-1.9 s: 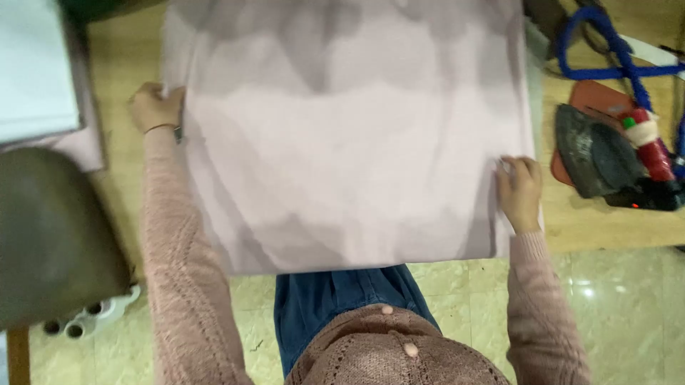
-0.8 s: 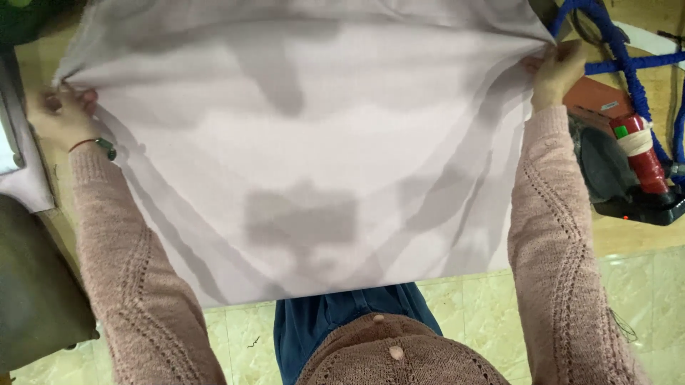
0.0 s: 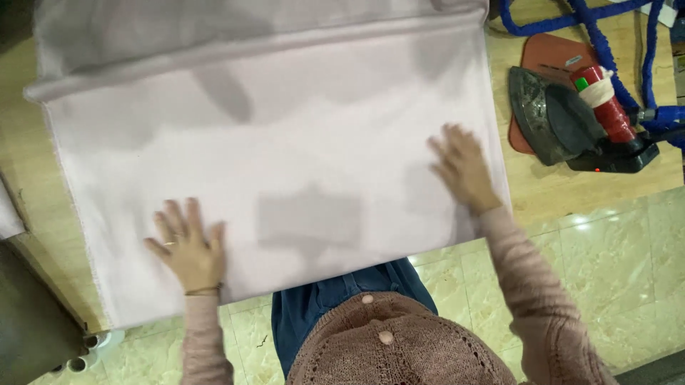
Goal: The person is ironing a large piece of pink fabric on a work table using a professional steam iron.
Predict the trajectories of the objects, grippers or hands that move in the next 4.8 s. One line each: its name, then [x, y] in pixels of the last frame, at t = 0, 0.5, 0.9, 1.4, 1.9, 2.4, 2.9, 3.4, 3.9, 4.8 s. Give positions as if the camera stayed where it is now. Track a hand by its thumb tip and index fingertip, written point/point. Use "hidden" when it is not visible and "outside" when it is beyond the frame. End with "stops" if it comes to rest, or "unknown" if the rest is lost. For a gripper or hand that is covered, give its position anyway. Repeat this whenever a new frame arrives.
steam iron with red handle and blue hose: [573, 118] [567, 118] [514, 174] [426, 161] [381, 150] [317, 145] [297, 236] [220, 162] [207, 239] [277, 266]
left hand: [220, 221]/[192, 197] [317, 238]/[299, 211] [362, 241]/[358, 216] [364, 235]/[360, 213] [339, 213]/[330, 193] [314, 221]/[313, 222] [257, 234]/[256, 235] [253, 240]/[248, 243] [235, 250]/[232, 254] [228, 249]/[224, 253]
right hand: [432, 162]/[429, 139] [579, 80]/[596, 64] [512, 154]/[527, 132] [403, 158]/[421, 140] [360, 148]/[381, 124] [285, 118]/[315, 91] [296, 232]/[298, 195] [198, 127]/[223, 100] [210, 231]/[223, 194] [278, 270]/[291, 241]

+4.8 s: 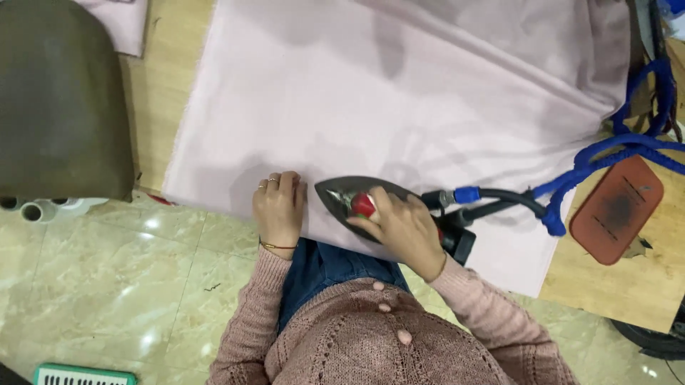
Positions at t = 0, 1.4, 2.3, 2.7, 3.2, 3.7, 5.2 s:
steam iron with red handle and blue hose: [380, 214] [414, 59] [464, 158] [482, 88] [486, 85] [359, 183] hidden
left hand: [301, 180]/[296, 181] [338, 201]/[335, 176] [364, 205]/[364, 174] [365, 209]/[361, 175] [349, 191]/[327, 158] [258, 199]/[214, 183] [263, 211]/[224, 190]
right hand: [349, 221]/[376, 202] [387, 7]/[424, 9] [444, 141]/[475, 128] [469, 41]/[507, 41] [471, 38]/[510, 47] [336, 186]/[345, 147] unknown

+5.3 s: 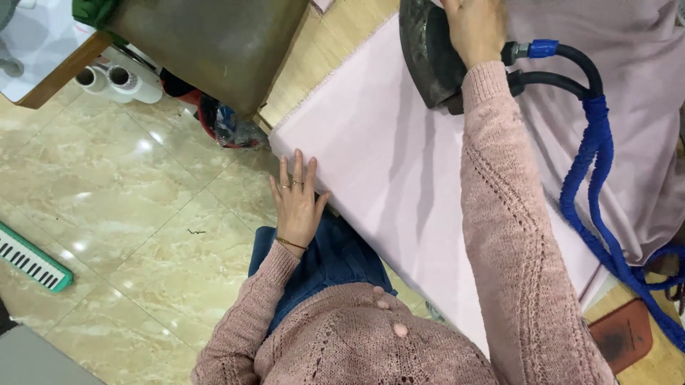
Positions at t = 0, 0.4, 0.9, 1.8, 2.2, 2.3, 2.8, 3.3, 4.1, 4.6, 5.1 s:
steam iron with red handle and blue hose: [444, 51] [426, 109] [427, 222] [457, 198] [493, 217] [520, 195] [500, 211] [514, 305] [556, 308] [563, 332] [592, 294]
left hand: [328, 193]/[313, 159] [338, 188]/[324, 156] [364, 195]/[356, 160] [390, 192]/[383, 156] [402, 204]/[404, 170] [403, 209]/[408, 175] [411, 226]/[416, 193] [428, 238]/[443, 207] [431, 248]/[445, 217] [443, 250]/[458, 220] [436, 248]/[452, 217]
right hand: outside/[471, 10] [408, 75]/[438, 66] [408, 213]/[431, 207] [441, 177]/[468, 176] [488, 193]/[507, 197] [519, 164]/[542, 167] [489, 184]/[512, 185] [505, 291]/[528, 299] [559, 290]/[573, 295] [595, 315]/[597, 329] [645, 279]/[636, 289]

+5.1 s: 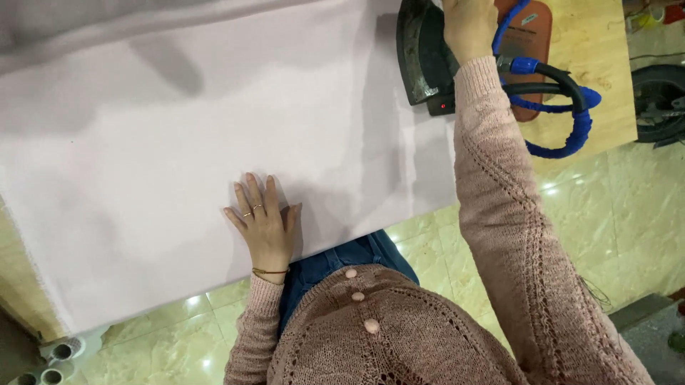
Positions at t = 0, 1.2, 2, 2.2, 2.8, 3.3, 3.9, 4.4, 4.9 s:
large pink fabric: [225, 134] [225, 134] [225, 134] [225, 134] [225, 134] [225, 134] [225, 134] [251, 131] [248, 131]
steam iron with red handle and blue hose: [441, 53] [349, 42] [350, 39] [351, 53] [451, 200] [549, 98] [519, 80] stops
left hand: [299, 203]/[268, 177] [292, 196]/[258, 174] [291, 202]/[257, 179] [289, 203]/[258, 180] [289, 206]/[259, 176] [289, 205]/[255, 180] [192, 217]/[146, 213] [56, 239]/[39, 247] [41, 223]/[40, 228]
right hand: outside/[459, 2] [319, 6]/outside [317, 6]/outside [315, 24]/outside [430, 196]/[441, 170] [537, 54]/[571, 48] [506, 44]/[549, 15] [452, 116]/[467, 105] [447, 102]/[449, 108]

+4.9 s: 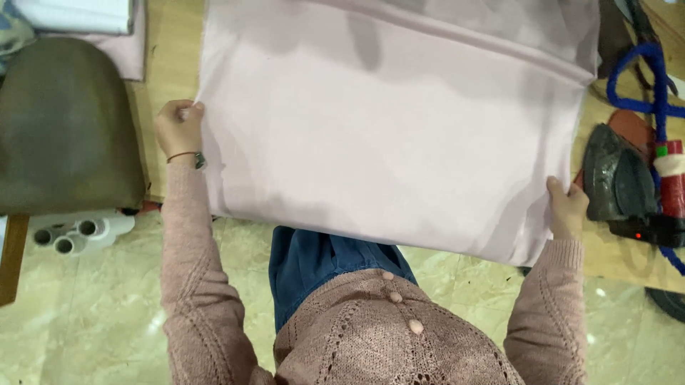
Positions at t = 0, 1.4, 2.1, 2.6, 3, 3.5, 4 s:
large pink fabric: [385, 118] [389, 140] [396, 128] [385, 123] [399, 124] [397, 126] [390, 121]
left hand: [198, 105]/[194, 108] [168, 223]/[165, 219] [223, 153]/[212, 142] [272, 18]/[262, 15] [272, 4]/[262, 6] outside/[258, 8] outside
right hand: [552, 178]/[549, 184] [604, 294]/[604, 294] [562, 214]/[570, 208] [533, 84]/[535, 78] [599, 55]/[597, 51] [575, 57]/[592, 91] [631, 59]/[638, 57]

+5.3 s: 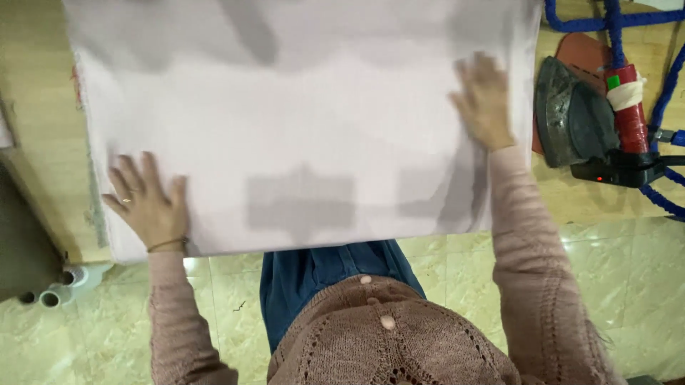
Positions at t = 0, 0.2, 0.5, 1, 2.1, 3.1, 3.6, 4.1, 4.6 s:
steam iron with red handle and blue hose: [594, 118] [594, 118] [587, 113] [445, 199] [345, 134] [149, 185] [92, 232] [97, 244] [88, 129]
left hand: [180, 176]/[142, 152] [127, 202]/[85, 194] [129, 253]/[91, 263] [312, 209]/[291, 180] [233, 197]/[194, 181] [141, 238]/[105, 239] [137, 246]/[110, 242] [158, 232]/[110, 238] [230, 218]/[185, 209]
right hand: [452, 93]/[461, 58] [545, 102]/[576, 70] [591, 97]/[620, 88] [451, 186]/[482, 147] [372, 106]/[399, 77] [185, 130]/[225, 103] [102, 205]/[149, 175] [136, 214]/[165, 178] [77, 57]/[129, 49]

